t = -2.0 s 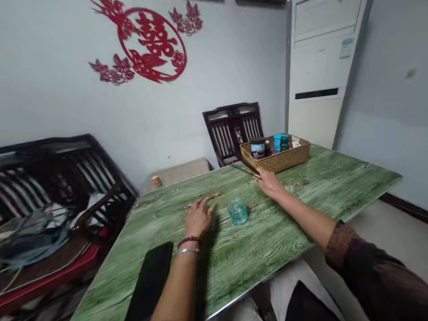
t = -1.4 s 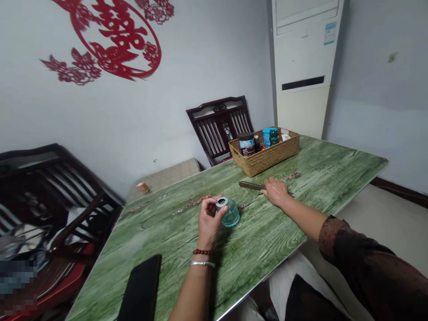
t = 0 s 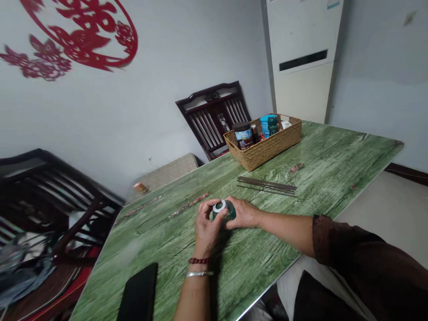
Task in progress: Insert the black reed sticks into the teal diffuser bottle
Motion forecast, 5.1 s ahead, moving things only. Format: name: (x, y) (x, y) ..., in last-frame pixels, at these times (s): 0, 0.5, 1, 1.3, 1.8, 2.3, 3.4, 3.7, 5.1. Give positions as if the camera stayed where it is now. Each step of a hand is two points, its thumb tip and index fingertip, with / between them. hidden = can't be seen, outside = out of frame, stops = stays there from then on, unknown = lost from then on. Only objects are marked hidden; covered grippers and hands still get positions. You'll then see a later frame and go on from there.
left hand: (225, 209)/(220, 203) (218, 210)/(215, 195) (222, 212)/(212, 194) (219, 212)/(216, 196) (221, 213)/(220, 201) (223, 210)/(225, 200) (207, 238)/(198, 259) (205, 238)/(199, 257) (200, 211)/(204, 195)
right hand: (224, 228)/(223, 206) (223, 230)/(222, 206) (222, 231)/(222, 206) (222, 231)/(222, 207) (219, 226)/(223, 206) (220, 224)/(223, 204) (241, 215)/(261, 221) (242, 212)/(261, 220) (220, 230)/(219, 204)

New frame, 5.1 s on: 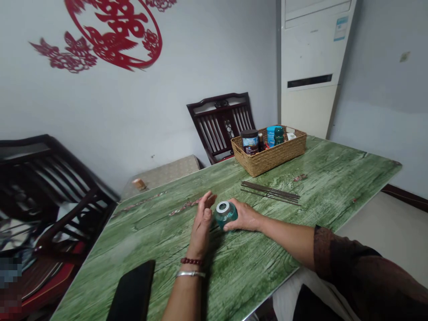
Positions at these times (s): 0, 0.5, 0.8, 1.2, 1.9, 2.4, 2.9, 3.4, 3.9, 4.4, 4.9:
silver ring cap: (223, 207) (222, 207) (223, 207) (222, 206) (220, 205) (190, 217) (191, 225) stops
black reed stick: hidden hidden hidden hidden hidden hidden hidden hidden (241, 184) (213, 186) (193, 195)
left hand: (208, 208)/(211, 194) (200, 206)/(209, 192) (199, 206)/(207, 193) (200, 206)/(207, 193) (224, 212)/(213, 196) (197, 218)/(194, 207) (217, 213)/(212, 197) (236, 224)/(225, 202) stops
right hand: (223, 231)/(223, 205) (223, 232)/(224, 205) (223, 232)/(224, 205) (223, 232)/(224, 205) (223, 232)/(225, 207) (224, 232)/(224, 206) (230, 223)/(227, 199) (264, 194)/(262, 195) (242, 177)/(241, 172) (216, 182)/(219, 178) (250, 180)/(248, 181)

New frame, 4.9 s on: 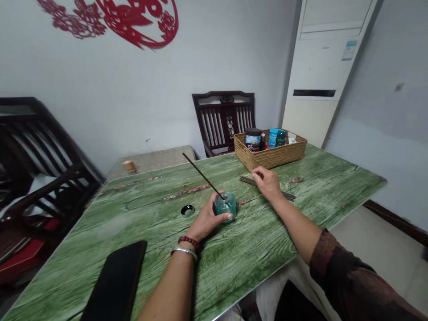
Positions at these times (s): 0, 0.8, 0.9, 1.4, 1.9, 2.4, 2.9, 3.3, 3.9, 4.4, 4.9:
black reed stick: hidden hidden hidden hidden (256, 174) (228, 165) (223, 169) stops
right hand: (252, 174)/(249, 175) (260, 188)/(259, 190) (260, 189)/(259, 190) (262, 188)/(262, 190) (253, 169)/(252, 167) (227, 167)/(228, 165) (239, 175)/(237, 176) (263, 184)/(260, 185) (261, 189)/(260, 189) (261, 187)/(261, 189) (252, 159)/(254, 157)

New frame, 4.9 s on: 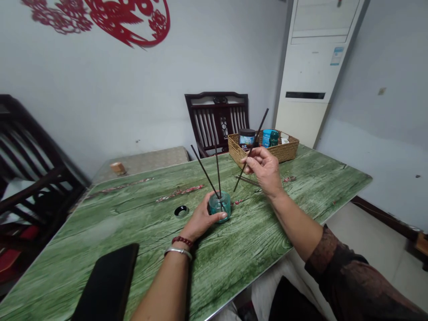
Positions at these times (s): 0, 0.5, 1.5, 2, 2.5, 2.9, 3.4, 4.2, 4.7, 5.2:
black reed stick: (251, 150) (218, 167) stops
black reed stick: hidden hidden hidden hidden (253, 190) (256, 186) (240, 149) (212, 172) (208, 182) (208, 182)
right hand: (245, 158)/(247, 157) (216, 169)/(217, 167) (258, 186)/(255, 183) (256, 186)/(255, 185) (254, 190)/(255, 189) (256, 184)/(255, 185) (238, 156)/(241, 154) (217, 181)/(218, 180) (260, 184)/(259, 181) (255, 188)/(257, 186)

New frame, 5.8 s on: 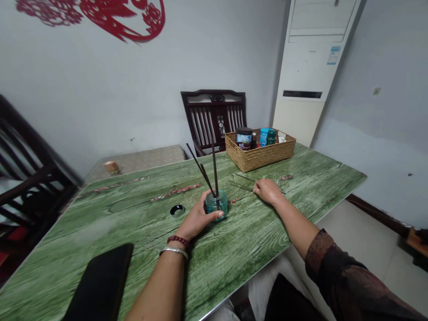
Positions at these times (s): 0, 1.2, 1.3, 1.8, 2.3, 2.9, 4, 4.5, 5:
teal glass diffuser bottle: (216, 204) (216, 206) (216, 206) (216, 205) (217, 205) (216, 206) (216, 204) (212, 184) (210, 172)
black reed stick: (253, 190) (212, 168) (212, 170) (212, 170) (212, 170) (212, 170) (212, 170) hidden hidden
black reed stick: hidden (263, 186) (263, 186) (257, 182) (254, 190) (247, 146) (208, 178) hidden hidden
left hand: (224, 212)/(217, 192) (224, 213)/(218, 192) (224, 212)/(218, 193) (224, 212)/(218, 195) (224, 212)/(218, 195) (223, 212)/(218, 194) (224, 210)/(217, 193) (215, 186)/(205, 178) (216, 173)/(206, 166)
right hand: (256, 189)/(256, 191) (213, 181)/(213, 179) (223, 178)/(221, 176) (257, 183)/(258, 182) (255, 190)/(256, 189) (242, 155)/(243, 153) (224, 187)/(223, 182) (239, 186)/(236, 187) (238, 187)/(236, 188)

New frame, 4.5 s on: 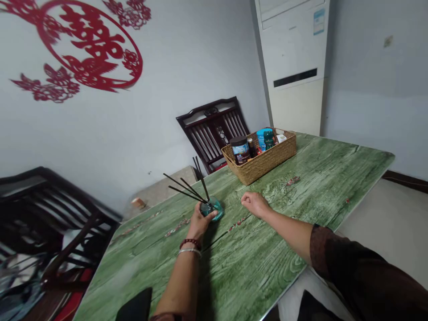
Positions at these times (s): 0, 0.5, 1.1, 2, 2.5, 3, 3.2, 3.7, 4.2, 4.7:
teal glass diffuser bottle: (213, 210) (210, 197) (209, 200) (211, 198) (221, 216) (232, 233) (231, 231) (233, 228) (231, 229) (224, 226)
silver ring cap: (185, 247) (185, 247) (185, 247) (185, 247) (185, 247) (185, 247) (185, 247) (190, 244) (192, 226) (214, 222)
bundle of black reed sticks: hidden hidden hidden hidden hidden (217, 190) (233, 161) (258, 194) (265, 198) (265, 198)
left hand: (218, 210)/(209, 202) (217, 195)/(208, 189) (194, 245)/(178, 221) (214, 195)/(196, 189) (230, 218)/(222, 209) (242, 238)/(226, 219) (227, 234)/(217, 218) (200, 242)/(196, 236) (191, 226)/(191, 213) (217, 225)/(212, 219)
right hand: (244, 202)/(242, 204) (243, 204)/(241, 205) (232, 205)/(223, 183) (224, 210)/(225, 207) (212, 223)/(220, 194) (207, 199)/(212, 215) (217, 180)/(221, 189) (264, 200)/(269, 195) (240, 244)/(228, 221) (222, 244)/(220, 219)

